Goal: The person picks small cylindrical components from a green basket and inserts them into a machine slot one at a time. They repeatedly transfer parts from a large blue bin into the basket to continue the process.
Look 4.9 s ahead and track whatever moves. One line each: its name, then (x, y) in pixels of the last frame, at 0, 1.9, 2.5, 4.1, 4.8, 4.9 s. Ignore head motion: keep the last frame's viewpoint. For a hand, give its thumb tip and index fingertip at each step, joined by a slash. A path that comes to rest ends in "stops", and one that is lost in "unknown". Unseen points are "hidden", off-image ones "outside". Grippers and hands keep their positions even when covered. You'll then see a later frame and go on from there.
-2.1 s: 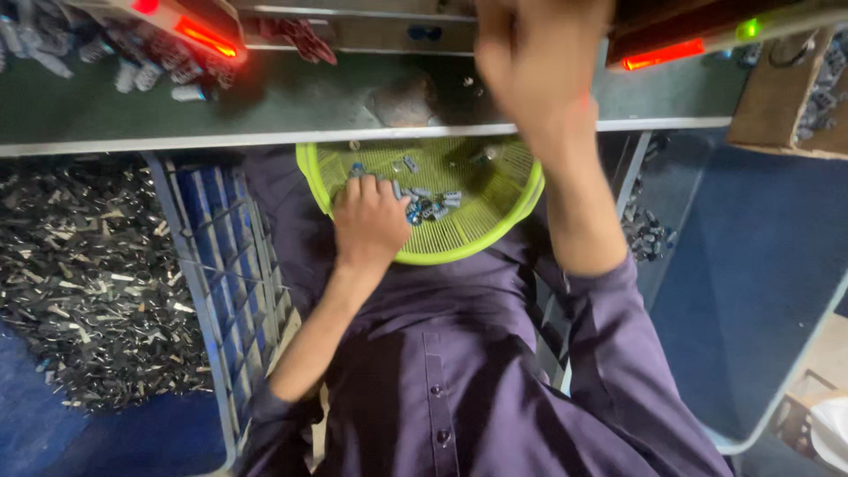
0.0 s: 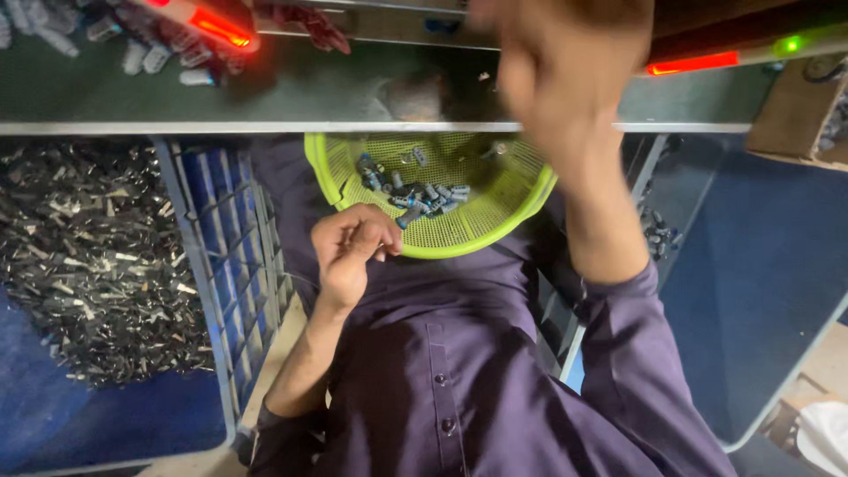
left hand: (370, 224)/(386, 240) (387, 189)/(393, 186) (431, 232)/(424, 207) (421, 202)/(421, 190) (429, 210)/(433, 202) (423, 210)/(435, 205)
right hand: (515, 77)/(507, 84) (492, 68)/(496, 65) (442, 224)/(453, 208) unknown

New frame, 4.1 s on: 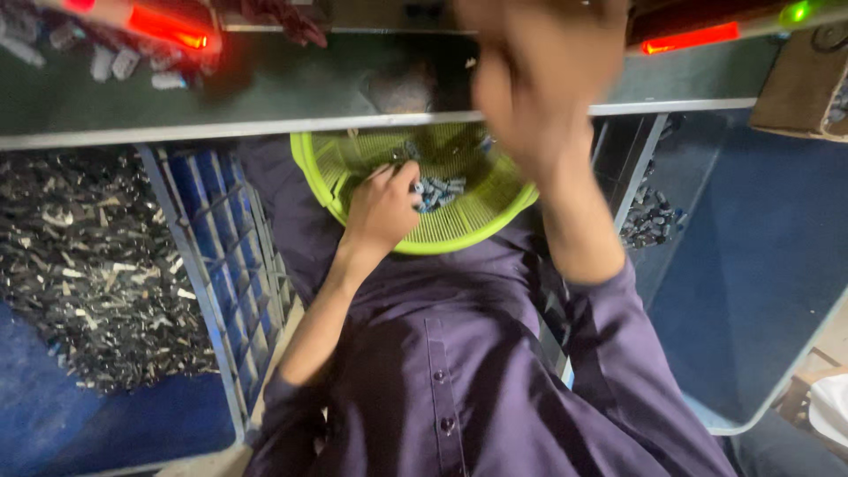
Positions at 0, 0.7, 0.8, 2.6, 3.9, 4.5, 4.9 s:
left hand: (415, 195)/(415, 182) (421, 204)/(424, 195) (415, 204)/(426, 199) (405, 193)/(414, 191) (408, 224)/(409, 211) (404, 209)/(400, 193) (406, 209)/(411, 196)

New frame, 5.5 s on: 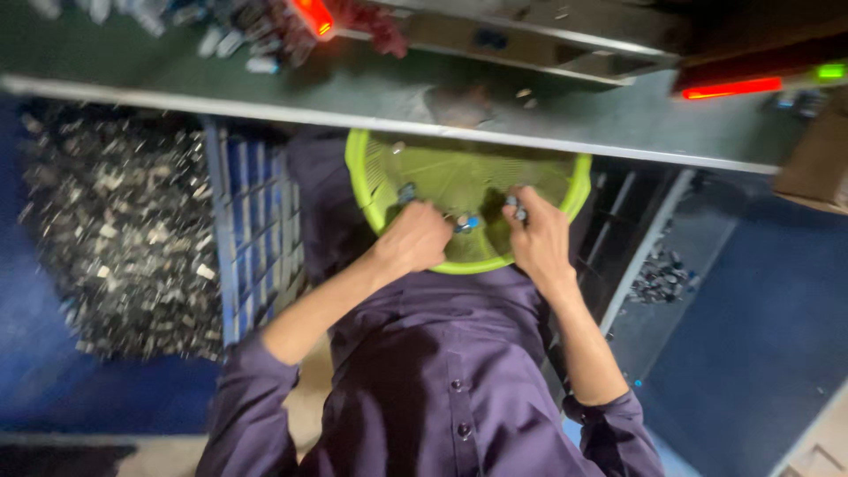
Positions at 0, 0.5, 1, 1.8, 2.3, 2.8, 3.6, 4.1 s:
green plastic basket: (468, 192) (468, 192) (468, 192) (468, 192) (468, 192) (468, 192) (451, 194) (450, 188)
handful of grey components: (517, 208) (513, 220) (473, 221) (622, 243) hidden hidden hidden hidden
left hand: (434, 246)/(428, 243) (434, 261)/(435, 253) (476, 243)/(492, 221) (478, 302)/(474, 288) (446, 245)/(441, 244) (427, 222)/(424, 219) (432, 236)/(430, 231) (460, 235)/(467, 216)
right hand: (508, 208)/(511, 195) (522, 207)/(505, 202) (491, 189)/(475, 195) (680, 204)/(677, 214) outside outside (566, 207)/(560, 180) (566, 203)/(560, 182)

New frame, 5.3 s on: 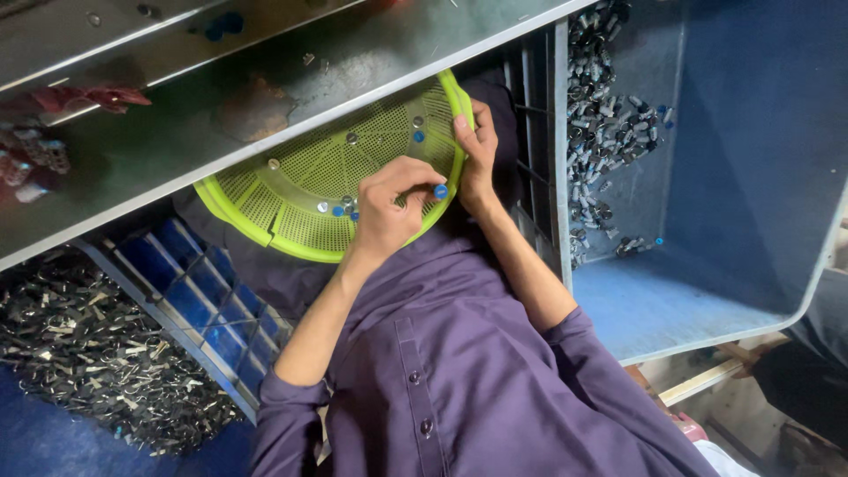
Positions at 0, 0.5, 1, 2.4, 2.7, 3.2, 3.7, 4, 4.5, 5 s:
green plastic basket: (344, 172) (332, 180) (340, 176) (834, 156) outside outside (469, 255) (438, 177) (444, 166) (453, 170)
grey and blue cylindrical component: (439, 192) (465, 176) hidden hidden hidden hidden hidden hidden hidden hidden
bunch of black metal strips: hidden hidden hidden (545, 235) (429, 234) hidden hidden hidden hidden hidden
left hand: (424, 186)/(437, 177) (458, 178)/(472, 154) (708, 74)/outside (552, 205)/(572, 184) (460, 194)/(454, 194) (329, 92)/(298, 48) (304, 103)/(305, 52) (306, 108)/(323, 43) (382, 87)/(435, 22) (388, 113)/(437, 66)
right hand: (463, 116)/(456, 100) (444, 114)/(449, 99) (465, 130)/(440, 116) (712, 278)/(761, 244) (798, 245)/(836, 199) (812, 297)/(841, 237) (600, 275)/(579, 268) (513, 258)/(499, 247) (486, 264)/(489, 232) (480, 270)/(480, 240)

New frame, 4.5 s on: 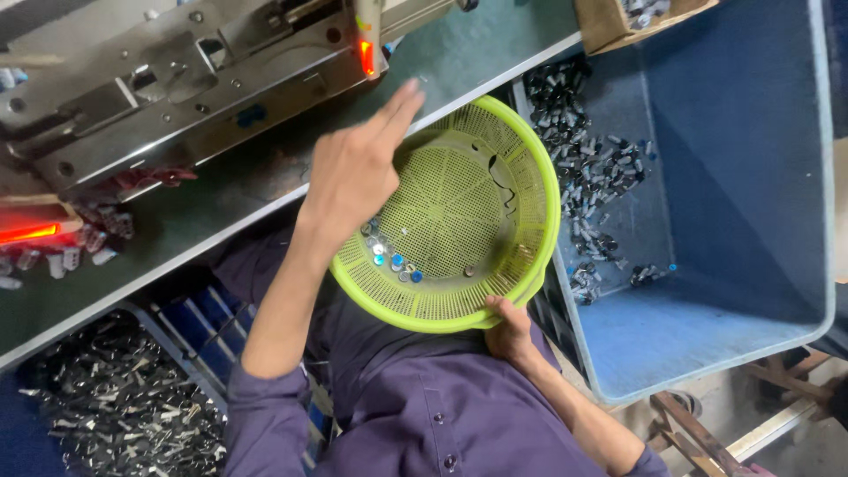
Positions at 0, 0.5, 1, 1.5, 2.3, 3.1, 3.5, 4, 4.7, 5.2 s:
green plastic basket: (444, 215) (449, 218) (444, 219) (443, 222) (436, 218) (444, 222) (442, 222) (444, 221) (628, 203) (714, 209)
small round blue cap: hidden hidden hidden hidden hidden (338, 135) (345, 155) hidden hidden hidden
left hand: (378, 151)/(414, 98) (384, 170)/(419, 129) (409, 164)/(437, 125) (442, 154)/(473, 133) (271, 156)/(254, 113) (323, 160)/(330, 135) (349, 190)/(362, 167) (340, 177)/(343, 159) (350, 176)/(346, 170) (368, 249)/(374, 247)
right hand: (496, 302)/(495, 272) (490, 308)/(487, 280) (492, 310)/(492, 278) (492, 310)/(493, 276) (490, 307)/(483, 285) (492, 306)/(485, 285) (491, 305)/(485, 284) (495, 308)/(489, 282) (625, 352)/(665, 336) (765, 351)/(764, 293)

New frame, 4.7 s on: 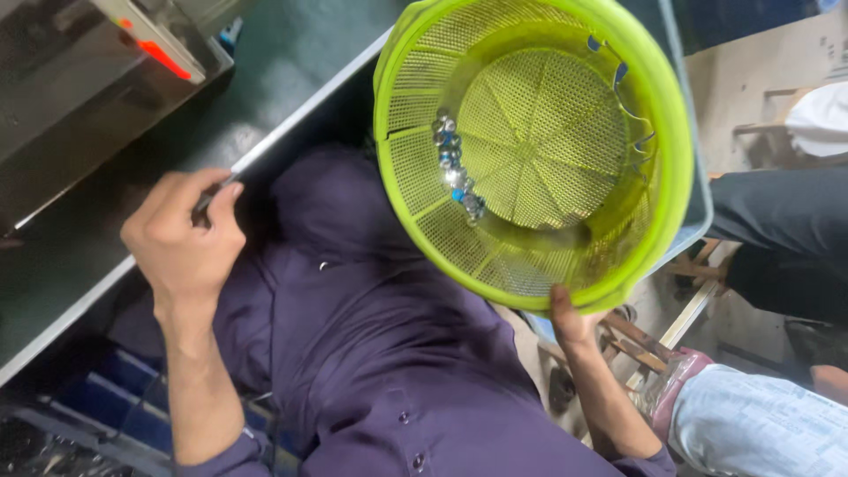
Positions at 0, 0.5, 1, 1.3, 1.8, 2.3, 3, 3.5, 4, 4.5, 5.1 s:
green plastic basket: (533, 148) (602, 138) (586, 127) (555, 130) (582, 124) (565, 118) (609, 119) (686, 97) hidden hidden (427, 265)
bunch of black metal strips: (204, 208) hidden hidden hidden hidden hidden hidden hidden hidden (301, 272) (199, 379)
small silver metal piece: hidden hidden hidden (171, 282) (171, 282) (206, 274) (256, 261) hidden hidden hidden hidden
left hand: (231, 185)/(224, 180) (280, 259)/(288, 255) (333, 253)/(328, 257) (470, 252)/(457, 243) (235, 270)/(225, 278) (182, 289)/(184, 281) (275, 262)/(275, 258) (416, 192)/(428, 179) (379, 227)/(385, 219) (320, 244)/(323, 233) (179, 349)/(197, 328)
right hand: (561, 288)/(590, 264) (667, 256)/(658, 205) (656, 249)/(656, 199) (622, 258)/(646, 250) (676, 238)/(654, 206) (651, 224)/(634, 184) (633, 250)/(633, 206) (676, 234)/(662, 208) unknown

